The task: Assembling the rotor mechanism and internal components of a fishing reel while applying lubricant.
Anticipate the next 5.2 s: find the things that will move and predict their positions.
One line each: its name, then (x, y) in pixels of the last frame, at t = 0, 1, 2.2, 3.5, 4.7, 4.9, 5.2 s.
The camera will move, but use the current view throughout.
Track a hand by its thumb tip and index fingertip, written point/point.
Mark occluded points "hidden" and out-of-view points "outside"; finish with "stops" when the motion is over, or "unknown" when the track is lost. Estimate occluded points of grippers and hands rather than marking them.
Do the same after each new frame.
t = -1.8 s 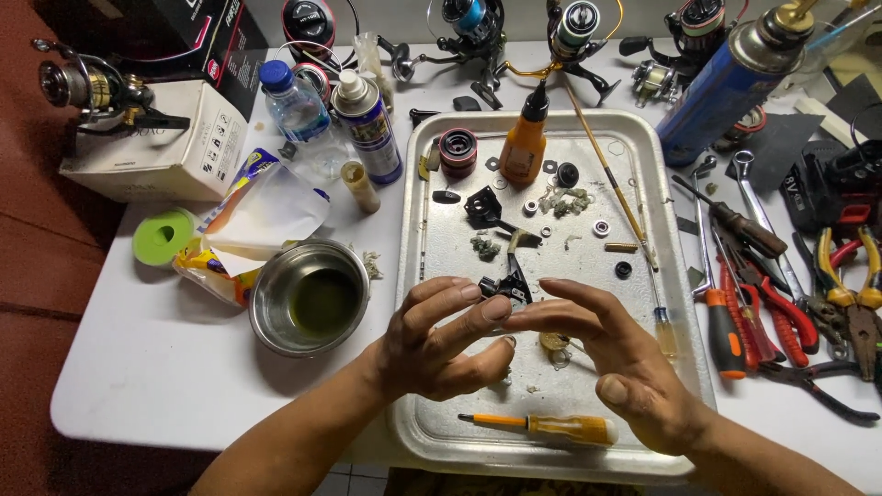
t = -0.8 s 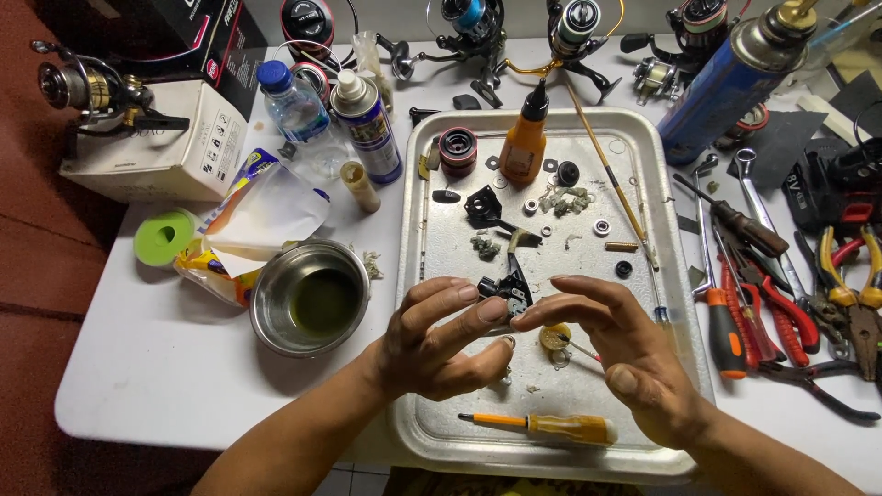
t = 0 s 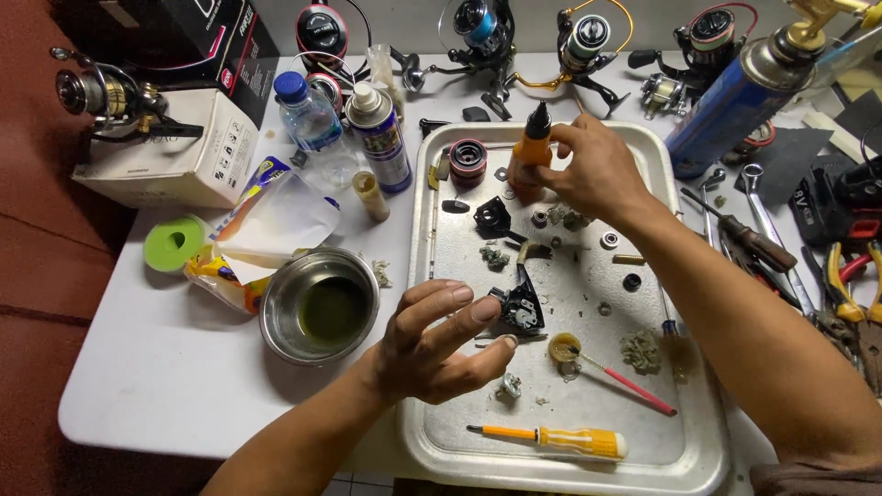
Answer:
orange oil bottle with black nozzle: (531, 158) (577, 264) (579, 265) (611, 213) (537, 163) stops
left hand: (509, 328)/(507, 346) (496, 343)/(506, 352) (495, 338)/(505, 347) (494, 336)/(503, 345) (504, 341)/(509, 348) (499, 337)/(505, 346) (495, 339)/(501, 343)
right hand: (527, 172)/(549, 156) (593, 263)/(583, 229) (595, 263)/(587, 229) (601, 227)/(610, 182) (574, 372)/(550, 264) (587, 370)/(557, 261) (570, 362)/(543, 259)

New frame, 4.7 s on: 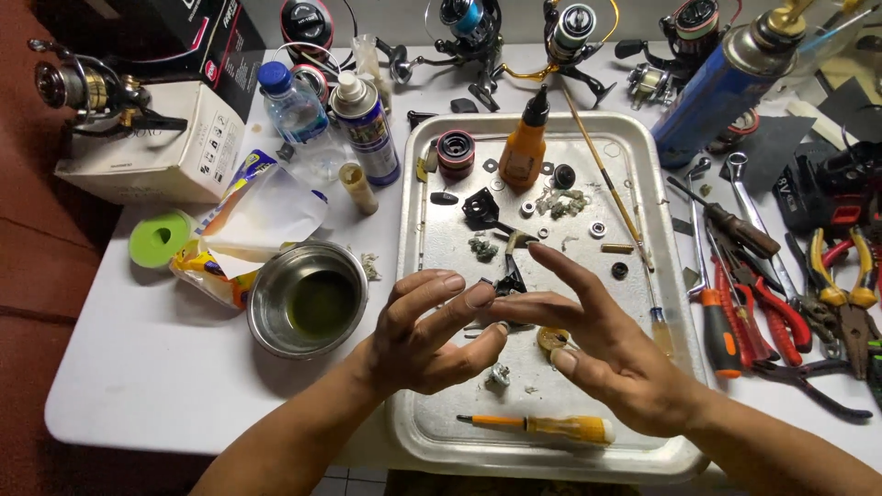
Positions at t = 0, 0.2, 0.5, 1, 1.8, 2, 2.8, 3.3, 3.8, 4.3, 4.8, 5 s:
left hand: (489, 327)/(494, 334) (484, 324)/(490, 332) (480, 325)/(486, 329) (480, 320)/(483, 326) (478, 325)/(478, 324) (482, 326)/(482, 331) (481, 337)/(484, 335) (488, 345)/(485, 336) stops
right hand: (556, 354)/(533, 249) (568, 351)/(539, 246) (552, 344)/(525, 244) (549, 344)/(527, 247) (564, 325)/(534, 252) (548, 339)/(517, 260) (559, 313)/(533, 261) (562, 311)/(530, 263) (549, 319)/(508, 260) (556, 312)/(520, 263) (557, 318)/(528, 272) (548, 327)/(513, 272)

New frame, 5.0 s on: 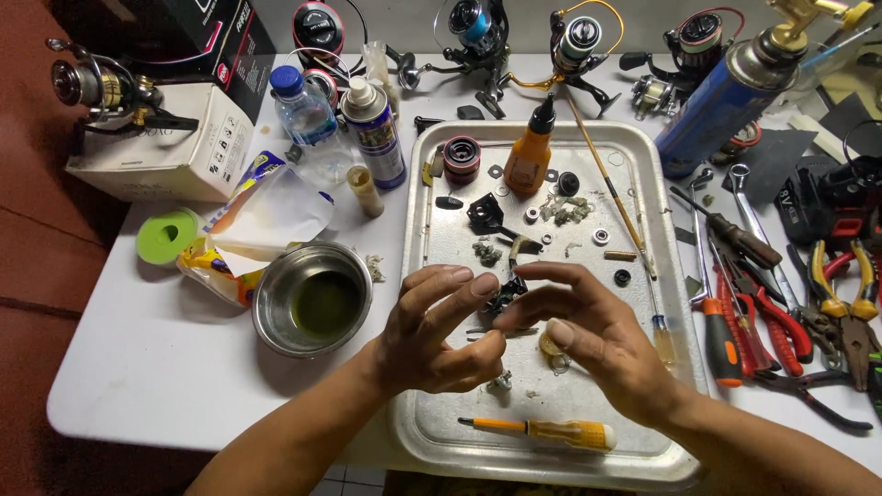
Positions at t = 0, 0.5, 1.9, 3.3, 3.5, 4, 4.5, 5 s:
small metal ball bearing: (499, 333) (499, 333) (497, 336) (506, 343) (516, 333) (502, 325) (493, 316) (487, 311)
left hand: (490, 349)/(490, 340) (490, 348)/(490, 339) (489, 357)/(483, 343) (497, 360)/(496, 348) (480, 349)/(478, 315) (506, 331)/(494, 283) (495, 316)/(480, 277) (480, 316)/(469, 275)
right hand: (552, 328)/(517, 275) (551, 323)/(516, 271) (557, 324)/(521, 276) (509, 356)/(501, 339) (519, 346)/(515, 325) (512, 336)/(509, 316) (511, 359)/(501, 295) (535, 339)/(523, 288)

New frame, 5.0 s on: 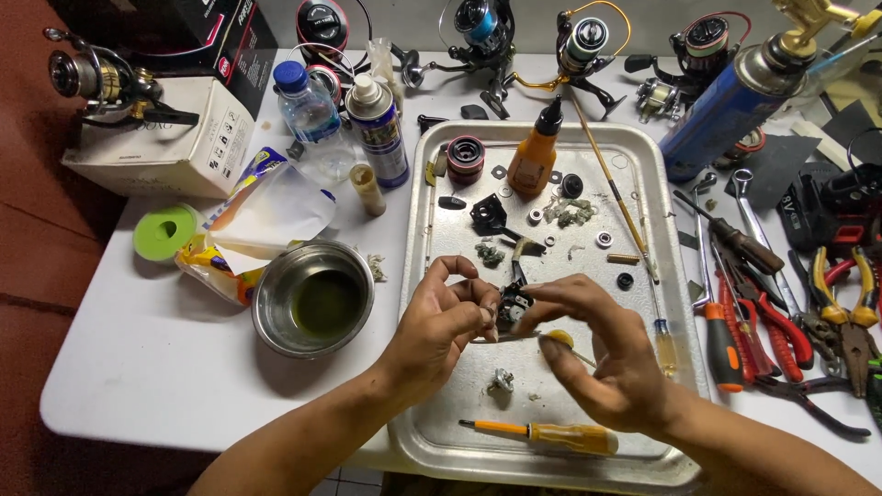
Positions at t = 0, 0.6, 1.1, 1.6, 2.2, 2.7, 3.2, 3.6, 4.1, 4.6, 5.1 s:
orange oil bottle with black nozzle: (532, 156) (532, 156) (532, 156) (532, 156) (532, 156) (532, 156) (532, 156) (532, 156) (532, 156) (562, 199) (549, 258)
small metal ball bearing: (491, 313) (487, 308) (487, 308) (488, 309) (488, 308) (489, 310) (490, 311) (488, 311) (482, 304) stops
left hand: (483, 318)/(472, 277) (478, 312)/(468, 271) (479, 316)/(468, 275) (482, 316)/(472, 282) (484, 311)/(472, 277) (491, 302)/(473, 282) (491, 298)/(473, 284) (490, 299)/(472, 282) (480, 301)/(461, 270) stops
right hand: (541, 343)/(530, 292) (547, 337)/(528, 294) (536, 339)/(510, 293) (534, 340)/(510, 286) (546, 333)/(517, 282) (544, 328)/(522, 275) (540, 330)/(519, 266) (545, 324)/(513, 294) (545, 197)/(568, 156) (549, 215)/(571, 188) (564, 254)/(549, 235)

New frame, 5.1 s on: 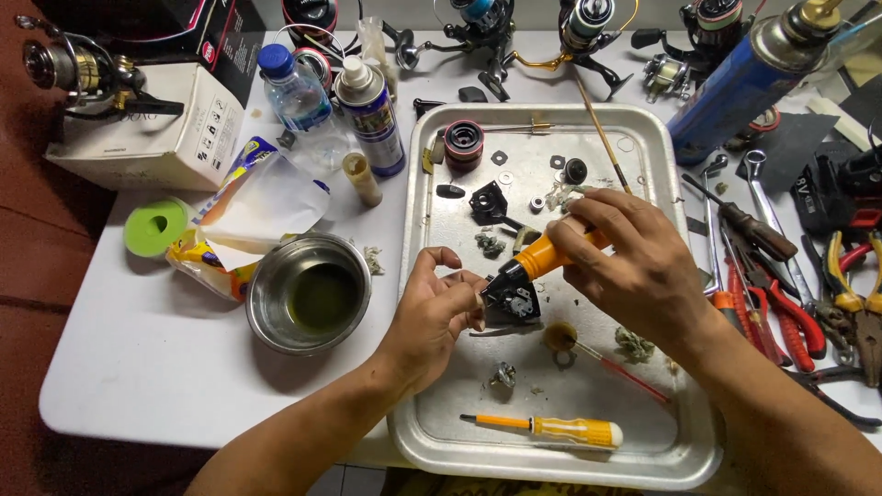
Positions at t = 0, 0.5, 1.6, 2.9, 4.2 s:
orange oil bottle with black nozzle: (551, 251) (547, 250) (552, 249) (528, 144) (528, 144)
right hand: (567, 245)/(551, 225) (570, 245)/(553, 223) (578, 241)/(569, 223) (553, 152)/(584, 112) (536, 315)/(514, 269)

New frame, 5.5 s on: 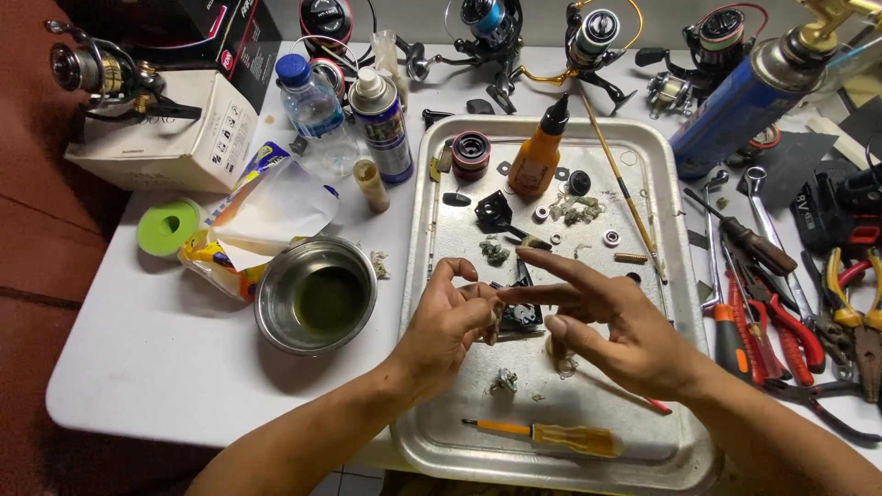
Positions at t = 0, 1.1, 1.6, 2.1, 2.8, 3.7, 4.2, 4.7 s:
right hand: (549, 323)/(519, 252) (552, 328)/(517, 256) (557, 323)/(524, 249) (565, 313)/(525, 265) (552, 353)/(506, 273) (576, 335)/(516, 282) (579, 343)/(511, 302) (575, 365)/(510, 276)

